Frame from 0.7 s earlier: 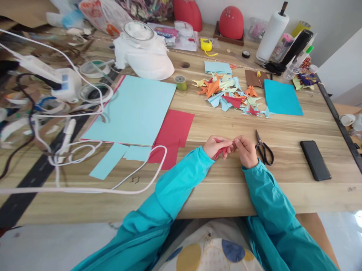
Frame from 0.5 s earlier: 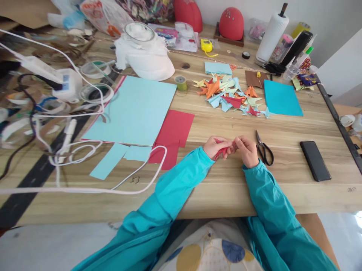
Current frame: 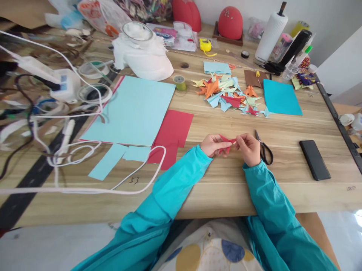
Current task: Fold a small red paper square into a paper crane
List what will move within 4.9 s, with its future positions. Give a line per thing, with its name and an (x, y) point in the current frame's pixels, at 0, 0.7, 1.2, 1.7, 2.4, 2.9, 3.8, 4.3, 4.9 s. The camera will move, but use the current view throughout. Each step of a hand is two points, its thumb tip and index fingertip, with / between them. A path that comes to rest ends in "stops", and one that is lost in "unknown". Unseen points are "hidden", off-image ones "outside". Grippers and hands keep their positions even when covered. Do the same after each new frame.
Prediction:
left hand: (233, 144)/(232, 145) (232, 145)/(230, 148) (234, 146)/(232, 148) (232, 146)/(232, 148) (232, 144)/(232, 142) (233, 144)/(230, 140) (231, 139)/(230, 140) (234, 144)/(234, 148) (234, 145)/(230, 152)
right hand: (237, 136)/(238, 143) (233, 139)/(233, 145) (232, 140)/(234, 147) (233, 140)/(232, 148) (230, 141)/(230, 143) (233, 139)/(233, 142) (233, 141)/(233, 144) (231, 142)/(232, 147) (232, 142)/(233, 154)

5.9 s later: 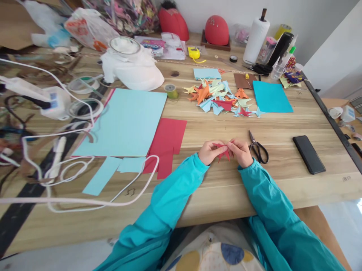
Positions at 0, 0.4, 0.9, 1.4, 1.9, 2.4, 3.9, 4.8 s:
small red paper crane: (225, 151) (227, 149) (228, 143) (227, 144) (220, 141) (224, 142) (226, 144) (225, 146)
left hand: (230, 148)/(228, 152) (230, 150)/(227, 151) (229, 147)/(226, 145) (230, 147)/(227, 145) (221, 143)/(220, 141) (226, 145)/(222, 134) (227, 144)/(227, 139) (222, 144)/(224, 140)
right hand: (227, 142)/(230, 154) (230, 140)/(230, 153) (229, 141)/(231, 149) (231, 139)/(230, 149) (220, 148)/(222, 142) (223, 148)/(223, 146) (227, 144)/(229, 142) (228, 145)/(228, 144)

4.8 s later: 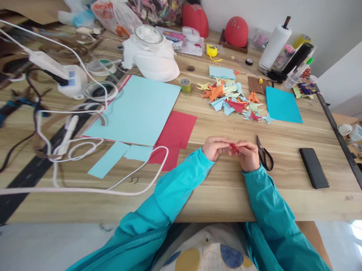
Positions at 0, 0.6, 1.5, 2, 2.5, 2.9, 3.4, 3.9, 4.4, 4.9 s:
left hand: (231, 145)/(233, 142) (234, 151)/(234, 146) (233, 149)/(232, 148) (237, 152)/(235, 147) (235, 150)/(234, 148) (235, 150)/(233, 148) (235, 149)/(232, 147) (236, 149)/(234, 148) (235, 149)/(233, 150) (235, 148)/(233, 151)

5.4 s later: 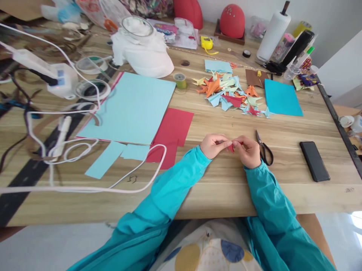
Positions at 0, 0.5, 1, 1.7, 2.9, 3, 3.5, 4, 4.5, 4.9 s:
left hand: (234, 142)/(232, 147) (235, 145)/(233, 145) (235, 145)/(233, 146) (235, 146)/(233, 144) (232, 142)/(229, 140) (231, 141)/(229, 139) (229, 137)/(228, 135) (228, 140)/(227, 138) (227, 138)/(227, 136) (226, 138)/(228, 136)
right hand: (234, 142)/(232, 145) (237, 141)/(235, 138) (233, 144)/(234, 147) (232, 145)/(233, 143) (232, 142)/(233, 140) stops

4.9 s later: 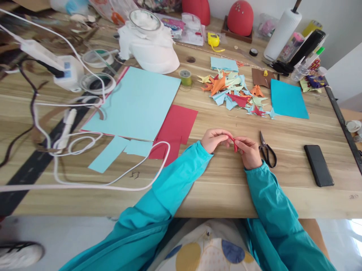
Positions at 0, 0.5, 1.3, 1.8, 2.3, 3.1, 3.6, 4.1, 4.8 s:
left hand: (230, 137)/(232, 137) (225, 132)/(229, 134) (230, 137)/(230, 136) (228, 136)/(230, 136) (235, 136)/(232, 138) (231, 130)/(232, 138) (237, 139)/(232, 142) (232, 133)/(232, 140) (236, 138)/(232, 138)

